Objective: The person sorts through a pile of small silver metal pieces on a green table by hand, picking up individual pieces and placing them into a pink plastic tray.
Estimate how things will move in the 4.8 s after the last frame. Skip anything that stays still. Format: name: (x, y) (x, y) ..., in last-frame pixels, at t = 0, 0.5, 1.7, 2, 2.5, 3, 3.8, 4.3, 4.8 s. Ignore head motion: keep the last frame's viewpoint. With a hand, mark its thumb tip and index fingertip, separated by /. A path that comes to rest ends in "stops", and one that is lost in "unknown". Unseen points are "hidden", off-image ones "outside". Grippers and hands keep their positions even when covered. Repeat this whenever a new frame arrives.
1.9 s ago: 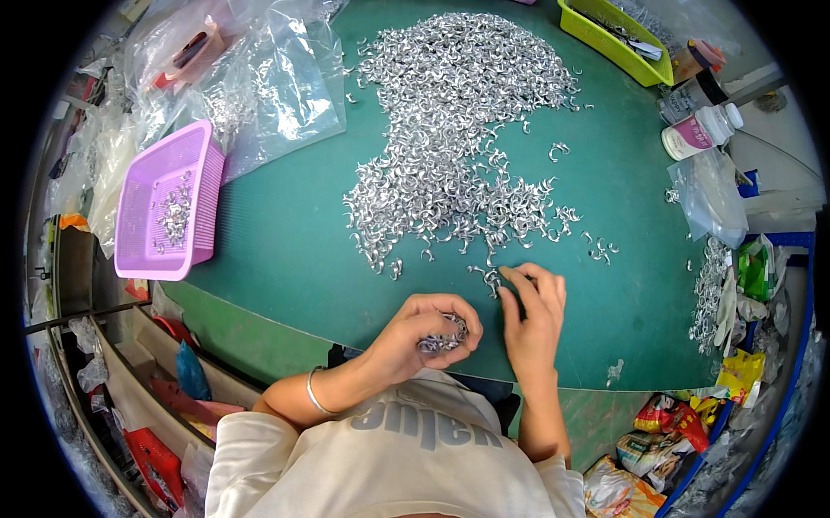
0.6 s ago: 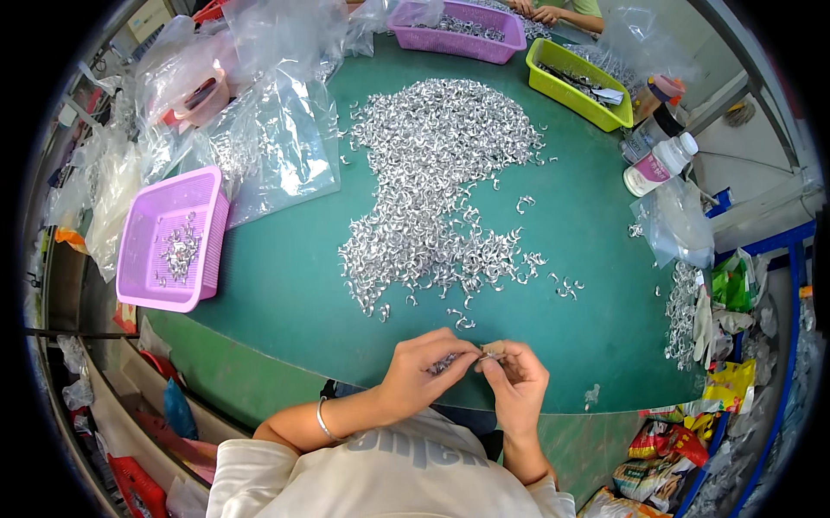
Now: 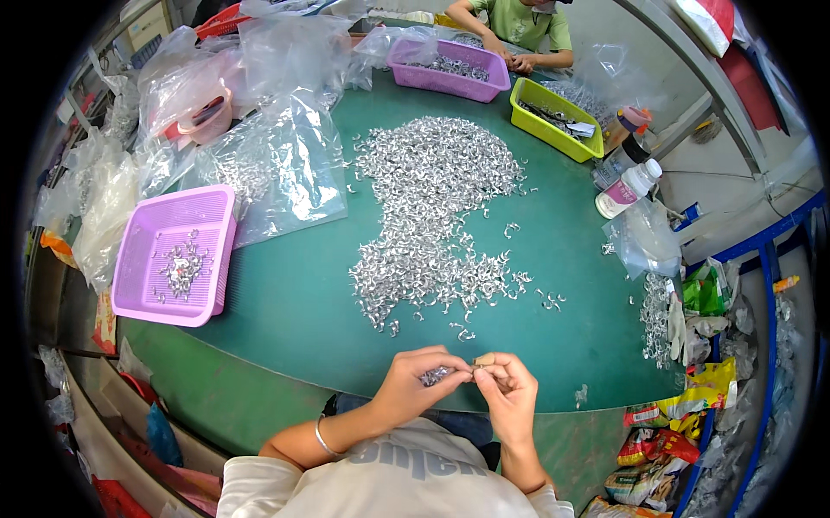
handful of silver metal pieces: (436, 376) (440, 396) (424, 366) (438, 357) (445, 374) (305, 313) (442, 360) stops
curved silver metal piece: (475, 368) (484, 391) hidden hidden hidden hidden hidden hidden hidden
curved silver metal piece: hidden hidden (470, 338) (479, 354) (492, 369) (343, 294) hidden hidden hidden
curved silver metal piece: hidden hidden hidden (464, 329) (464, 329) (464, 329) (487, 334) (478, 352) (482, 351)
left hand: (465, 376)/(467, 369) (474, 397)/(478, 386) (432, 331)/(439, 352) (468, 358)/(472, 352) (479, 372)/(486, 362) (331, 300)/(329, 296) (456, 339)/(465, 340) (469, 354)/(471, 346) (474, 358)/(475, 349)
right hand: (479, 372)/(480, 360) (487, 398)/(489, 388) (480, 345)/(481, 333) (482, 360)/(488, 351) (489, 377)/(503, 364) (493, 348)/(495, 332) (494, 334)/(482, 328) (472, 363)/(477, 344) (482, 363)/(478, 354)

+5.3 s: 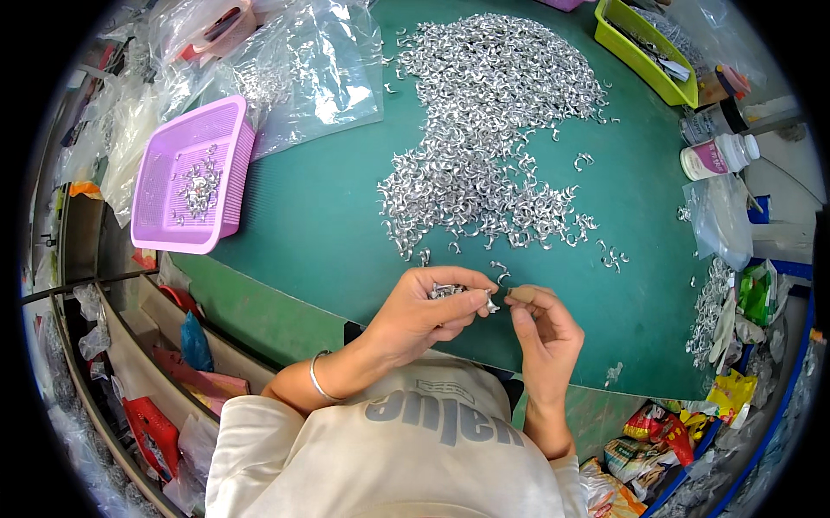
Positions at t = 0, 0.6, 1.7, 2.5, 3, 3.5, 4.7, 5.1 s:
handful of silver metal pieces: (447, 291) (181, 198) (551, 266) (499, 276) (440, 263) (436, 288) (478, 293) (492, 285)
curved silver metal piece: (503, 276) (503, 276) (592, 267) (555, 277) (494, 263) hidden hidden hidden
curved silver metal piece: hidden hidden hidden hidden hidden hidden (556, 251) (545, 281)
left hand: (478, 297)/(492, 289) (193, 174)/(186, 165) (578, 274)/(580, 261) (538, 294)/(550, 273) (482, 275)/(482, 264) (454, 254)/(454, 276) (513, 289)/(511, 309) (525, 292)/(530, 272)
right hand: (508, 316)/(513, 296) (514, 278)/(518, 262) (587, 272)/(594, 260) (554, 283)/(559, 268) (516, 268)/(493, 264) (539, 246)/(556, 224) (559, 257)/(563, 246) (550, 281)/(555, 269)

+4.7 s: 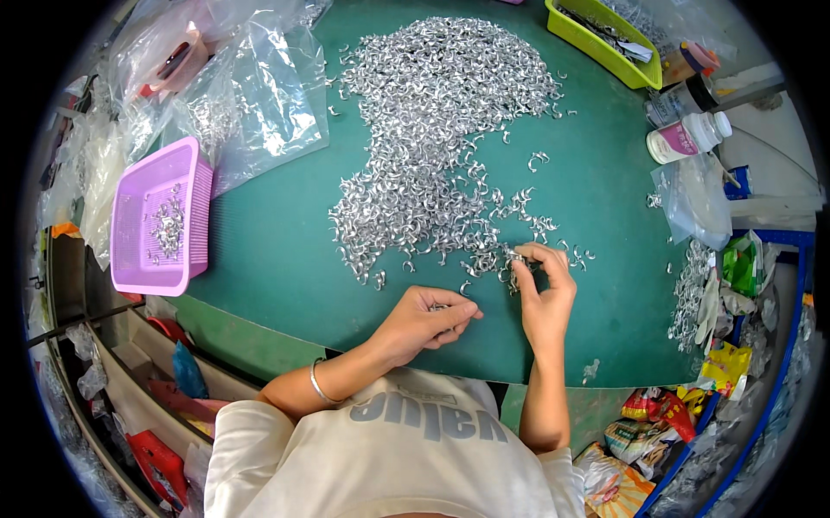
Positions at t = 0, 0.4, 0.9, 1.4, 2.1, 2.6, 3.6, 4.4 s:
handful of silver metal pieces: (437, 308) (448, 301) (441, 284) (417, 282) (421, 285) (439, 300) (438, 318) (434, 340)
curved silver metal piece: (516, 258) (504, 291) (514, 276) hidden hidden hidden hidden hidden
curved silver metal piece: hidden hidden hidden hidden hidden (516, 290) (498, 319) (483, 339)
left hand: (472, 302)/(473, 320) (483, 305)/(487, 284) (474, 279)/(478, 278) (448, 274)/(453, 273) (453, 280)/(460, 278) (472, 298)/(478, 289) (475, 322)/(480, 318) (472, 346)/(478, 333)
right hand: (520, 262)/(523, 252) (509, 290)/(514, 278) (515, 284)/(520, 272) (481, 267)/(484, 255) (509, 269)/(510, 258) (516, 293)/(522, 278) (503, 318)/(501, 308) (486, 346)/(485, 327)

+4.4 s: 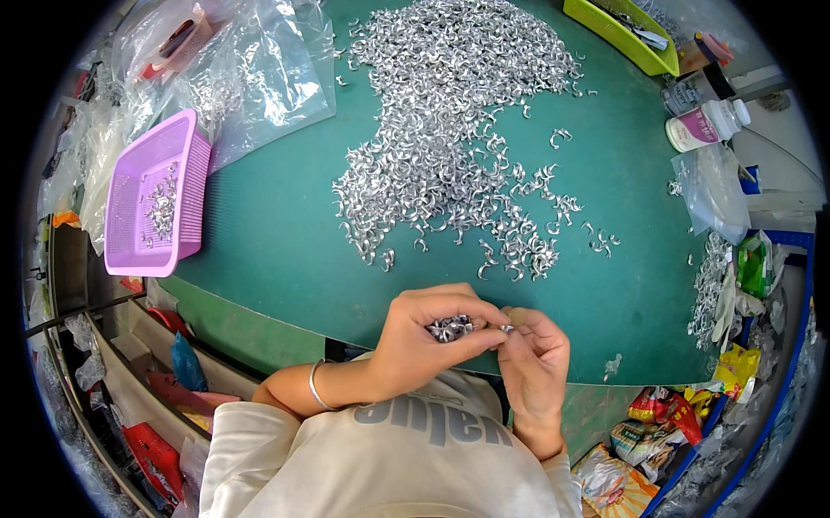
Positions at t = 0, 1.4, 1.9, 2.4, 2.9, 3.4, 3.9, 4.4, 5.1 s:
handful of silver metal pieces: (450, 328) (448, 305) (456, 322) (459, 318) (459, 321) (451, 341) (442, 299) (458, 311) (122, 233)
curved silver metal piece: hidden (527, 301) (508, 323) (508, 334) (508, 337) hidden hidden hidden hidden
curved silver metal piece: hidden hidden hidden hidden hidden hidden (500, 302) (508, 321) hidden
left hand: (493, 335)/(501, 321) (482, 311)/(490, 304) (491, 330)/(499, 320) (493, 324)/(505, 324) (494, 328)/(508, 326) (472, 321)/(488, 330) (480, 303)/(486, 289) (492, 319)/(499, 316) (137, 197)/(129, 191)
right hand: (509, 336)/(507, 314) (529, 305)/(531, 298) (506, 331)/(518, 317) (495, 343)/(516, 323) (495, 343)/(515, 328) (515, 319)/(537, 306) (504, 313)/(511, 306) (492, 330)/(508, 317) (499, 295)/(510, 282)

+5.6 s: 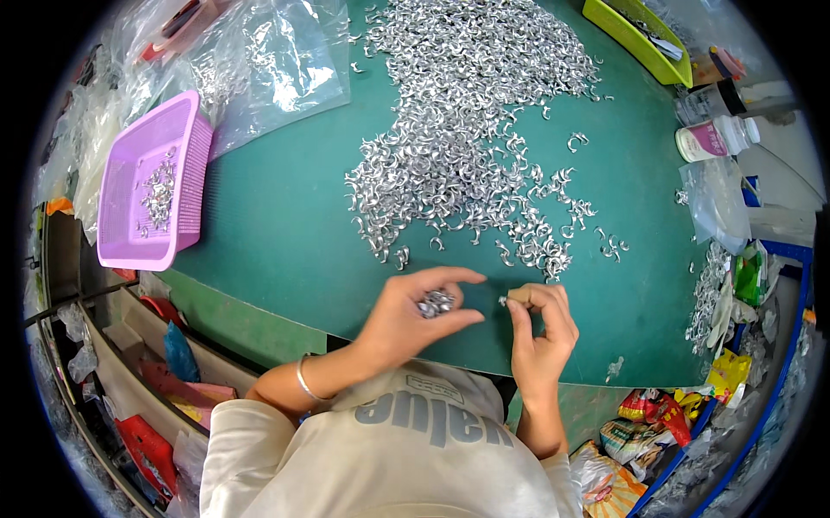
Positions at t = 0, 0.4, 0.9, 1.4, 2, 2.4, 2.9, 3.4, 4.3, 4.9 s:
handful of silver metal pieces: (436, 303) (461, 311) (464, 319) (466, 314) (457, 316) (444, 288) (457, 291) (468, 302) (130, 225) (435, 295)
curved silver metal piece: (503, 300) (512, 321) (518, 325) (517, 324) hidden hidden hidden hidden hidden hidden
curved silver metal piece: hidden hidden hidden hidden hidden hidden (502, 301) (514, 312) hidden hidden
left hand: (472, 316)/(476, 287) (495, 318)/(502, 314) (502, 325)/(512, 318) (502, 319)/(517, 319) (476, 301)/(482, 316) (480, 283)/(491, 289) (493, 297)/(498, 286) (500, 305)/(512, 303) (136, 197)/(126, 188) (468, 295)/(477, 270)
right hand: (511, 300)/(516, 296) (502, 325)/(519, 313) (507, 330)/(527, 320) (510, 327)/(528, 319) (521, 276)/(532, 265) (517, 272)/(528, 265) (508, 312)/(513, 305) (502, 321)/(523, 306) (522, 260)/(524, 245) (523, 260)/(525, 252)

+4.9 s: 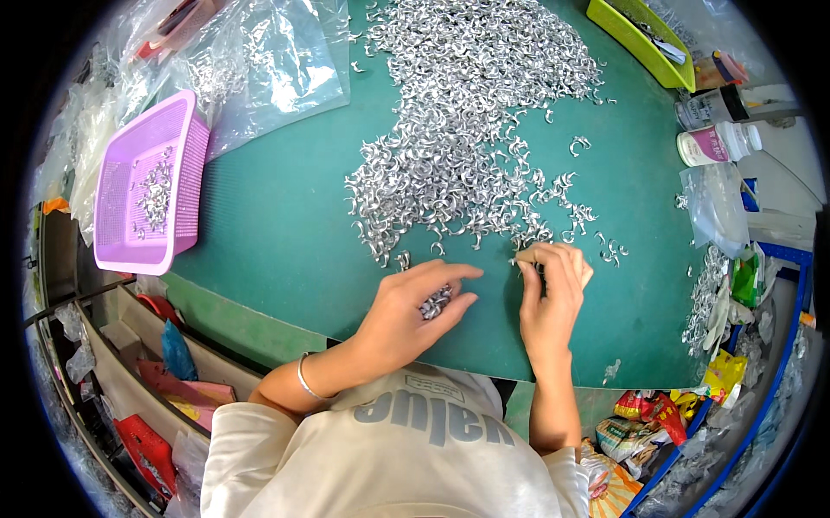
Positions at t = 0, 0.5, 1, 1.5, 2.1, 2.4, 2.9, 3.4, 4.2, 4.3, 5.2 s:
handful of silver metal pieces: (436, 302) (450, 317) (453, 309) (455, 313) (459, 317) (457, 319) (440, 285) (433, 273) (442, 296) (442, 296) (454, 296)
curved silver metal piece: (514, 262) (503, 309) (511, 319) (513, 325) (519, 326) (519, 329) (648, 251) hidden hidden hidden hidden
small cluster of silver metal pieces: (611, 250) (611, 250) (611, 250) (611, 250) (611, 250) (611, 250) (611, 250) (611, 250) (586, 267) (590, 263) (577, 263)
left hand: (468, 302)/(478, 278) (490, 314)/(498, 300) (494, 321)/(499, 315) (495, 326)/(501, 320) (500, 330)/(507, 322) (500, 331)/(509, 322) (474, 291)/(479, 281) (466, 278)/(470, 272) (477, 294)/(487, 297) (475, 294)/(485, 299) (487, 296)/(497, 301)
right hand: (523, 266)/(525, 259) (509, 315)/(528, 295) (505, 328)/(524, 314) (507, 334)/(527, 318) (513, 337)/(534, 321) (512, 338)/(532, 323) (645, 257)/(648, 254) (651, 232)/(665, 221) (599, 253)/(591, 245) (601, 262)/(597, 248) (564, 274)/(574, 249)

